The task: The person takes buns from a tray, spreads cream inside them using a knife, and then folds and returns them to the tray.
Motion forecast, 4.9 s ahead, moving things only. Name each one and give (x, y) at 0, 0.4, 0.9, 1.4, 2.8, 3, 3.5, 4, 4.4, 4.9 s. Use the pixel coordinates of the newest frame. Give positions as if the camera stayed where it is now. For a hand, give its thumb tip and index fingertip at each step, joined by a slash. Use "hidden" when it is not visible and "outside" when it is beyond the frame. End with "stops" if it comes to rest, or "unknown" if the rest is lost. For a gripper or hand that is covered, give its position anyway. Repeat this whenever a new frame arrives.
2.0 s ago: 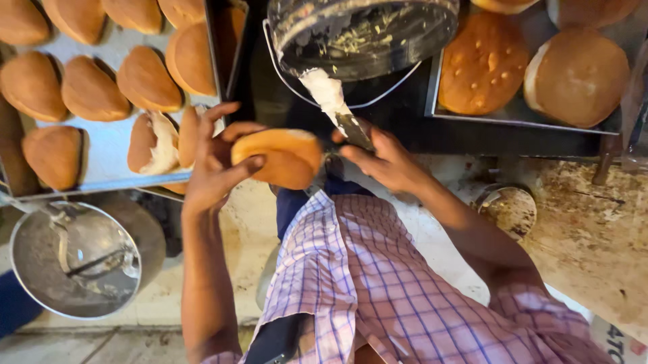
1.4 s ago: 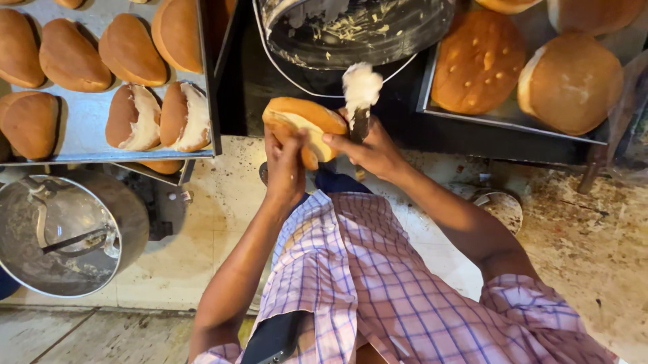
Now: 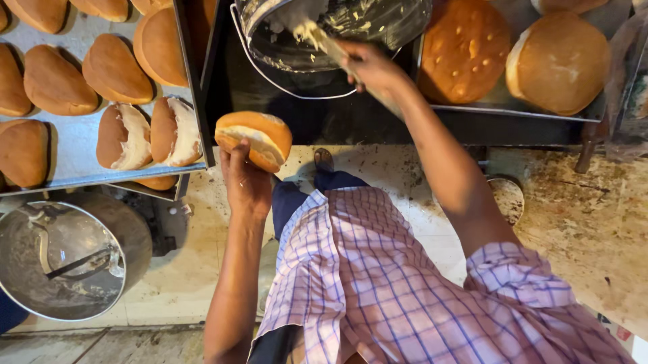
long spreading knife with wooden handle: (354, 71) (362, 135) (404, 152) (400, 122) (363, 33) (371, 76) (327, 126) (313, 139) (311, 122) (316, 132)
folded golden bun: (253, 140) (274, 122) (260, 109) (261, 110) (226, 134) (225, 129) (240, 149) (208, 179) (197, 183) (191, 180)
left hand: (244, 143)/(231, 125) (263, 124)/(252, 106) (239, 122)/(234, 99) (243, 129)/(231, 97) (190, 141)/(194, 111) (192, 136)/(196, 108) (201, 146)/(222, 80) (182, 173)/(202, 109) (182, 182)/(201, 129) (176, 164)/(197, 132)
right hand: (348, 59)/(340, 36) (364, 143)/(348, 118) (360, 155)/(320, 127) (351, 121)/(305, 104) (359, 40)/(343, 10) (355, 73)/(347, 57) (335, 148)/(319, 117) (326, 154)/(301, 140) (327, 135)/(302, 109) (319, 148)/(274, 144)

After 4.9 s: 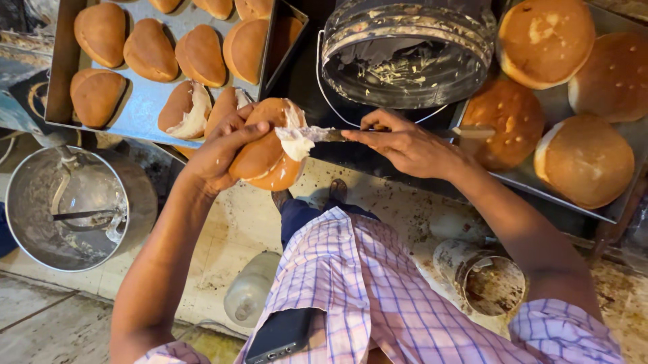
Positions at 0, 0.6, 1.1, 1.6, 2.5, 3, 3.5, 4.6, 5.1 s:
long spreading knife with wooden handle: (380, 134) (384, 133) (370, 154) (373, 114) (373, 137) (319, 111) (314, 148) (353, 149) (416, 158)
folded golden bun: (270, 145) (257, 111) (244, 93) (271, 145) (239, 126) (222, 142) (163, 126) (189, 104) (189, 104)
folded golden bun: (97, 97) (97, 97) (97, 97) (97, 97) (97, 97) (97, 97) (97, 97) (124, 109) (88, 99)
left hand: (268, 126)/(285, 108) (251, 112)/(246, 79) (223, 97)/(223, 67) (251, 140)/(262, 91) (224, 119)/(225, 89) (198, 137)/(211, 101) (140, 123)/(152, 95) (131, 109)/(100, 100) (104, 120)/(67, 87)
right hand: (375, 150)/(344, 135) (368, 144)/(334, 131) (365, 163)/(341, 148) (361, 129)/(338, 112) (361, 145)/(310, 147) (329, 127)/(308, 104) (310, 158)/(275, 157) (355, 167)/(355, 140) (415, 174)/(421, 150)

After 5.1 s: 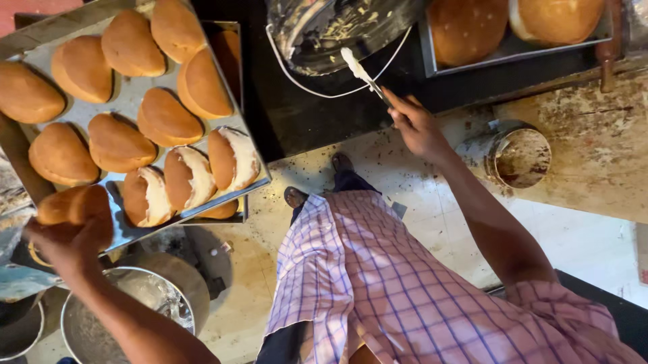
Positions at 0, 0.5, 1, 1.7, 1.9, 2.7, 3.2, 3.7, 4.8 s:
long spreading knife with wooden handle: (385, 98) (395, 29) (365, 7) (381, 101) (369, 106) (380, 51) (371, 56) (350, 46) (427, 96)
folded golden bun: (74, 214) (173, 180) (353, 143) (297, 116) (307, 108) (257, 109) (280, 113) (281, 102) (275, 102)
left hand: (98, 224)/(49, 216) (146, 197)/(98, 171) (327, 138)/(324, 111) (287, 108)/(272, 113) (291, 106)/(281, 101) (232, 121)/(237, 104) (252, 117)/(261, 104) (256, 104)/(258, 93) (246, 111)/(245, 92)
right hand: (392, 113)/(386, 87) (402, 58)/(387, 26) (374, 35)/(362, 2) (388, 101)/(367, 87) (381, 116)/(359, 101) (390, 72)/(372, 45) (357, 50)/(344, 33) (361, 65)/(342, 40) (381, 117)/(335, 105)

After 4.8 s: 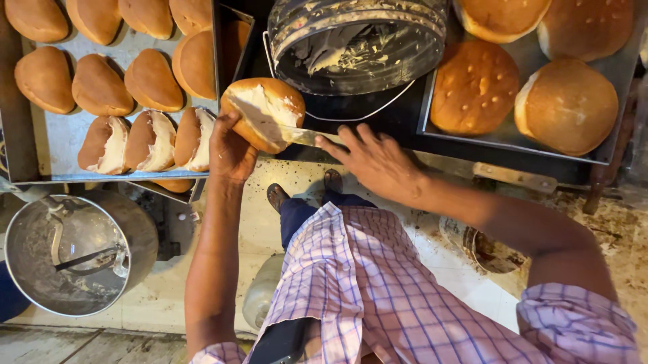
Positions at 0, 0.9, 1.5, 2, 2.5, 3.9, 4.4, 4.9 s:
long spreading knife with wooden handle: (405, 155) (372, 115) (381, 73) (378, 62) (402, 118) (360, 117) (341, 133) (349, 129)
folded golden bun: (263, 113) (207, 112) (202, 128) (236, 137) (288, 123) (265, 129) (280, 152) (239, 148)
left hand: (232, 113)/(240, 94) (158, 120)/(181, 102) (171, 133)/(185, 105) (208, 130)/(218, 111) (263, 111)/(284, 103) (234, 117)/(249, 101) (260, 134)/(279, 110) (222, 139)/(235, 104)
right hand: (359, 159)/(318, 135) (379, 137)/(363, 107) (378, 89)/(376, 69) (370, 60)/(358, 40) (371, 96)/(363, 82) (362, 125)/(354, 109) (344, 151)/(331, 125) (364, 148)/(351, 125)

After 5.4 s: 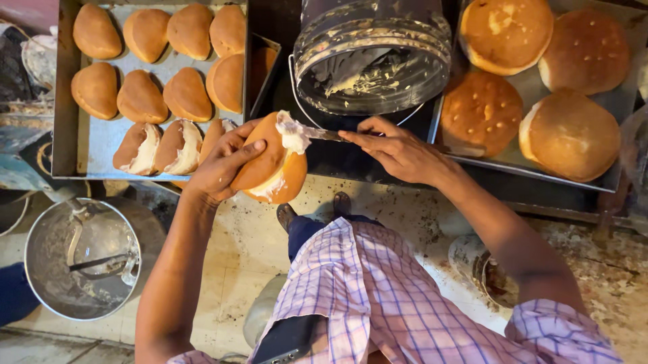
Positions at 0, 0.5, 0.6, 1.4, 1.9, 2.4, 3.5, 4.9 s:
long spreading knife with wooden handle: (370, 140) (384, 143) (382, 146) (343, 145) (321, 141) (351, 153) (421, 137) (426, 196)
folded golden bun: (271, 158) (259, 131) (252, 127) (110, 139) (101, 156) (86, 157) stops
folded golden bun: (95, 89) (95, 89) (95, 89) (95, 89) (95, 89) (95, 89) (302, 162) (318, 150)
left hand: (263, 145)/(278, 125) (251, 132)/(254, 102) (247, 123)/(246, 97) (84, 132)/(73, 122) (91, 149)/(84, 141) (117, 108)/(63, 106) (278, 145)/(298, 131) (305, 154)/(293, 122)
right hand: (365, 151)/(339, 132) (364, 150)/(332, 134) (369, 152)/(328, 136) (347, 163)/(332, 140) (331, 161)/(322, 137) (356, 173)/(357, 149) (405, 125)/(397, 104) (386, 185)/(361, 154)

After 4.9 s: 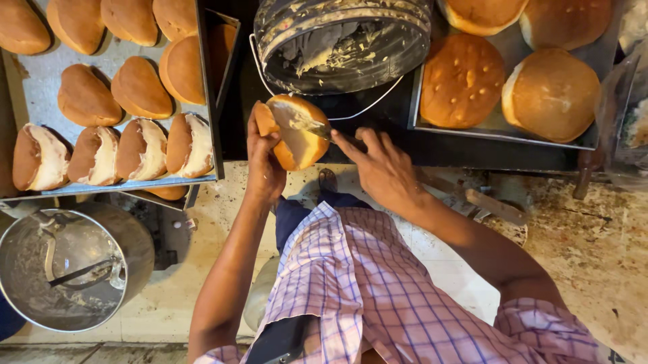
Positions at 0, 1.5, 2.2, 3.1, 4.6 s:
long spreading knife with wooden handle: (405, 170) (381, 140) (427, 164) (331, 146) (282, 134)
folded golden bun: (293, 131) (263, 131) (274, 131) (281, 174) (206, 178)
left hand: (276, 136)/(262, 103) (249, 135)/(241, 114) (265, 134)/(249, 104) (260, 156)/(281, 135) (184, 169)/(208, 141)
right hand: (364, 162)/(335, 132) (359, 119)/(350, 105) (372, 171)/(329, 153) (337, 161)/(320, 140) (301, 145)/(273, 123)

